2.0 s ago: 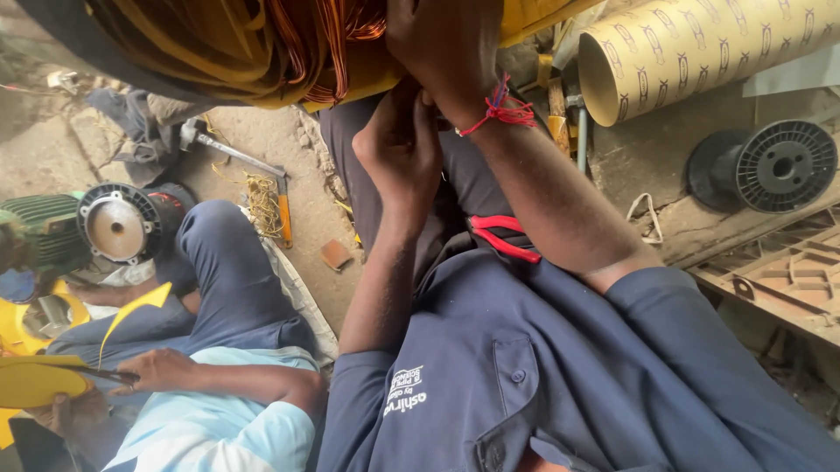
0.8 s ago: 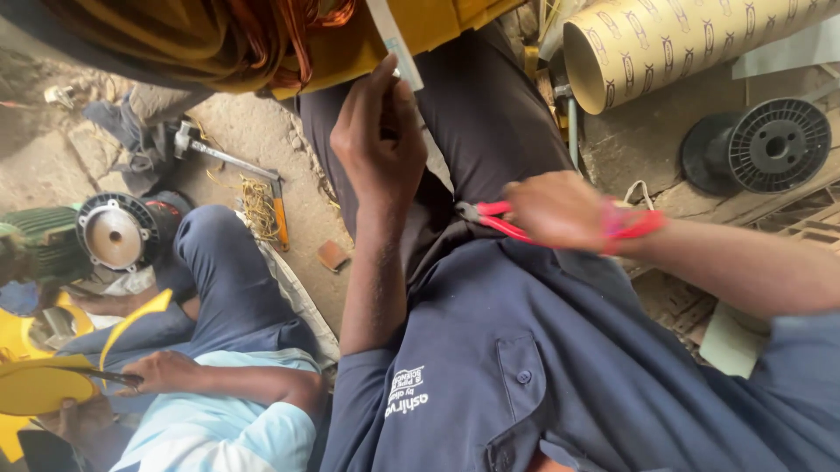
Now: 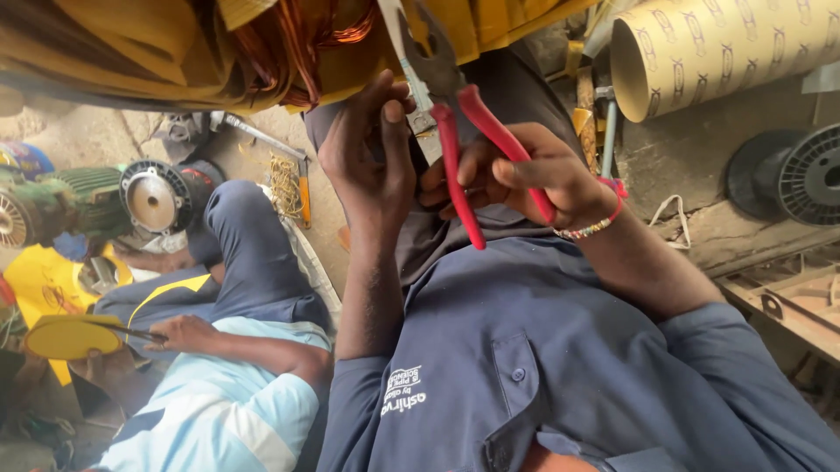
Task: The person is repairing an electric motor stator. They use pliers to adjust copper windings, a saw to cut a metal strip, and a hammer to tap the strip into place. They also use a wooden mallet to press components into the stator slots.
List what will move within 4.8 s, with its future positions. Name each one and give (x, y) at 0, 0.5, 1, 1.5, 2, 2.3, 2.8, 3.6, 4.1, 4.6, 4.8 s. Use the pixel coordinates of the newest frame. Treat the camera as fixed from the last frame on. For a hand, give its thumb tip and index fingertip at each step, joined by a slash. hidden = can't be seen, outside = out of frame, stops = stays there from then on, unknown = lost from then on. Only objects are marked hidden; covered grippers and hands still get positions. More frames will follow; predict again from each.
red-handled pliers: (467, 128) (429, 85) (433, 88) (436, 92) (430, 85) (441, 87) (441, 95) (499, 32) (474, 58) (464, 61) (460, 57)
left hand: (389, 102)/(383, 77) (402, 112)/(393, 88) (410, 111)/(407, 114) (416, 123)/(407, 104) (412, 114)/(412, 111) (418, 122)/(414, 114) (420, 128)/(417, 129) (432, 28)/(420, 21) (429, 38)/(427, 52) (425, 52)/(421, 45) (422, 56)/(421, 49)
right hand: (502, 169)/(467, 177) (472, 95)/(424, 123) (474, 101)/(436, 130) (445, 118)/(413, 115) (460, 105)/(434, 129) (450, 113)/(421, 127) (458, 123)/(430, 121) (501, 18)/(485, 50) (520, 60)/(495, 101) (500, 54)/(480, 111) (492, 54)/(473, 108)

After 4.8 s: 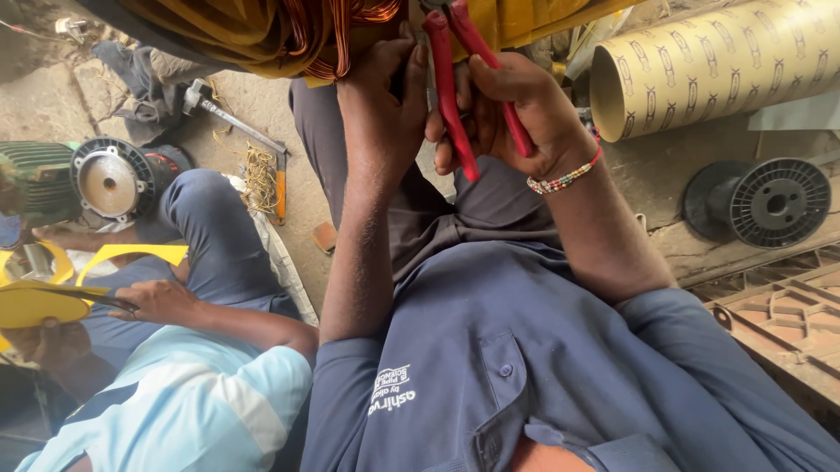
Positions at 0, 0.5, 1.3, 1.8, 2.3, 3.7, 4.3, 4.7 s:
red-handled pliers: (462, 55) (449, 73) (464, 69) (490, 27) (509, 66) (523, 203) stops
hacksaw blade with orange tip: hidden hidden hidden hidden hidden (549, 192) (535, 164) (590, 177)
left hand: (419, 56)/(418, 50) (430, 72)/(420, 70) (420, 66)/(408, 49) (435, 65)/(407, 19) (398, 67)/(394, 65) (338, 43)/outside (395, 135)/(393, 110) (559, 202)/(567, 159)
right hand: (489, 56)/(468, 105) (457, 77)/(437, 107) (474, 85)/(447, 98) (470, 17)/(451, 37) (520, 101)/(521, 120) (554, 205)/(561, 204) (551, 224)/(556, 227) (599, 257)/(579, 268)

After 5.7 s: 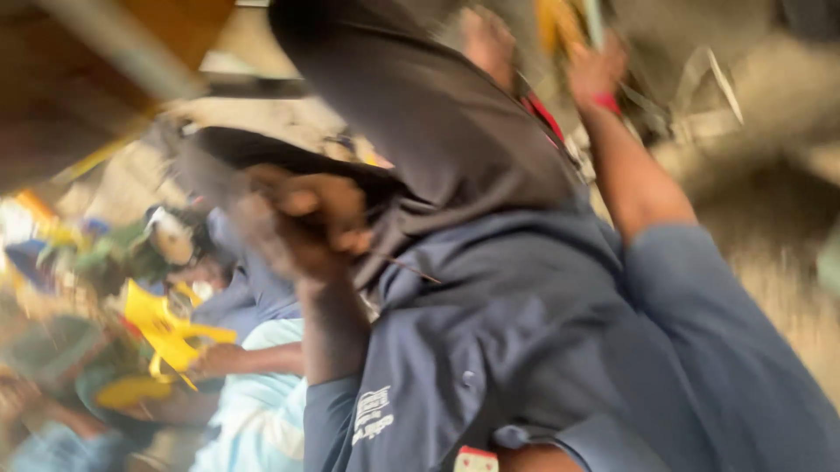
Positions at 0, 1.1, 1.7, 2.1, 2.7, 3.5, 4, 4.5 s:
hacksaw blade with orange tip: (394, 265) (333, 154) (333, 140) (344, 148) (352, 147) (342, 149) (343, 148) (344, 141)
hammer with grey-blue handle: hidden (640, 40) outside outside outside outside outside outside
left hand: (244, 209)/(296, 196) (231, 87)/(268, 54) (242, 81)/(276, 53) (257, 86)/(295, 62) (275, 90)/(316, 77) (273, 96)/(319, 89) (270, 94)/(312, 87) (276, 92)/(321, 87)

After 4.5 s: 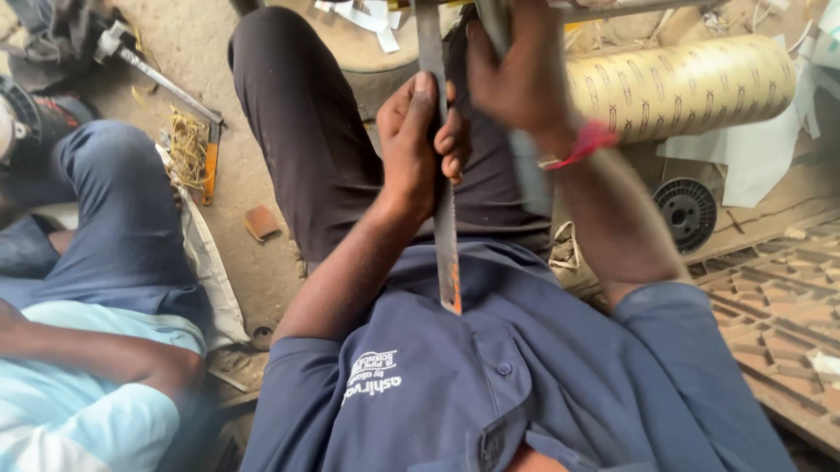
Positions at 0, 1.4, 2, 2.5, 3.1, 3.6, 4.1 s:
hacksaw blade with orange tip: (441, 144) (442, 161) (445, 151) (504, 199) (517, 177) (454, 147) (439, 135)
hammer with grey-blue handle: (512, 85) (550, 118) (565, 104) (578, 132) (595, 151) (591, 142) (569, 114)
left hand: (421, 78)/(450, 98) (420, 109)/(451, 128) (423, 104)/(448, 121) (482, 124)/(510, 141) (504, 134)/(525, 150) (427, 50)/(459, 65) (412, 39)/(447, 56)
right hand: (486, 23)/outside (521, 54)/(541, 24) (532, 86)/(591, 18) (561, 100)/(550, 99) (580, 121)/(581, 83) (574, 106)/(603, 47) (557, 6)/(547, 44)

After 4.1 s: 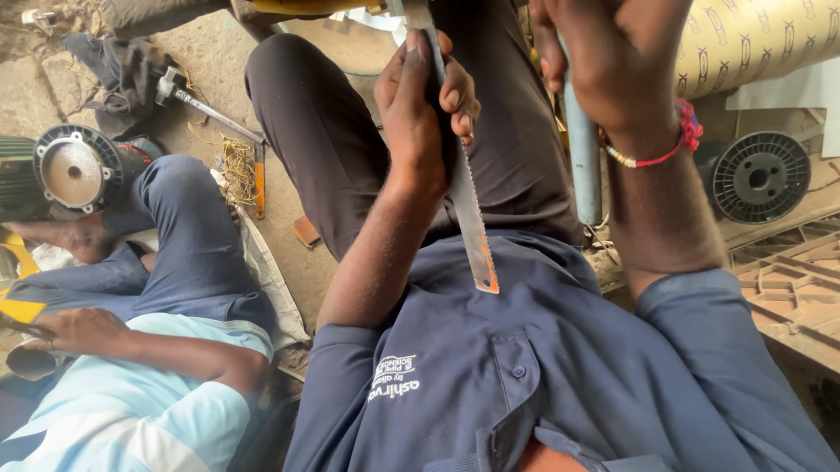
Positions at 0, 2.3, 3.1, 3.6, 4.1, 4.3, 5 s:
hacksaw blade with orange tip: (449, 131) (453, 142) (486, 161) (598, 177) (623, 172) (622, 174) (580, 145)
hammer with grey-blue handle: (580, 92) hidden (596, 114) (599, 161) (625, 220) (618, 233) (553, 228)
left hand: (408, 38)/(447, 49) (410, 50)/(445, 63) (437, 112)/(470, 132) (549, 176)/(556, 181) (530, 195)/(531, 188) (386, 94)/(390, 94) (361, 53)/(368, 58)

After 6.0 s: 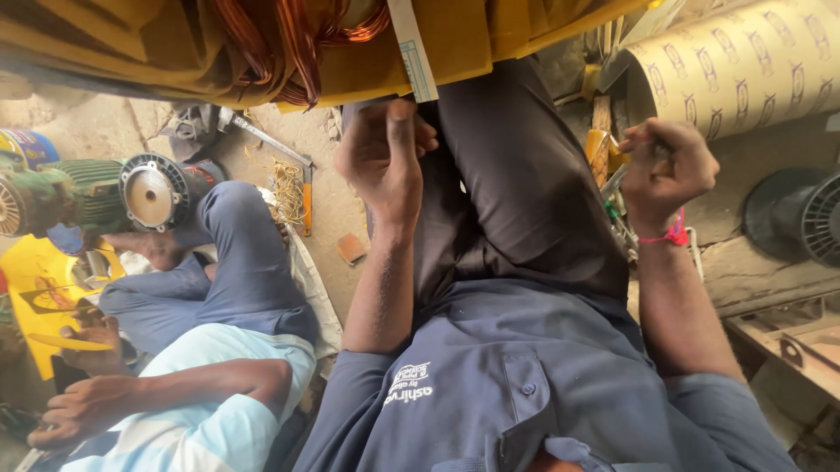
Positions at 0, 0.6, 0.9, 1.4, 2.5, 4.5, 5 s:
left hand: (399, 106)/(404, 112) (344, 56)/outside (334, 55)/outside (339, 59)/outside (310, 48)/(282, 38) unknown
right hand: (644, 122)/(648, 118) (470, 173)/(471, 172) (472, 179)/(470, 173) (454, 181)/(454, 174) (452, 160)/(454, 155) unknown

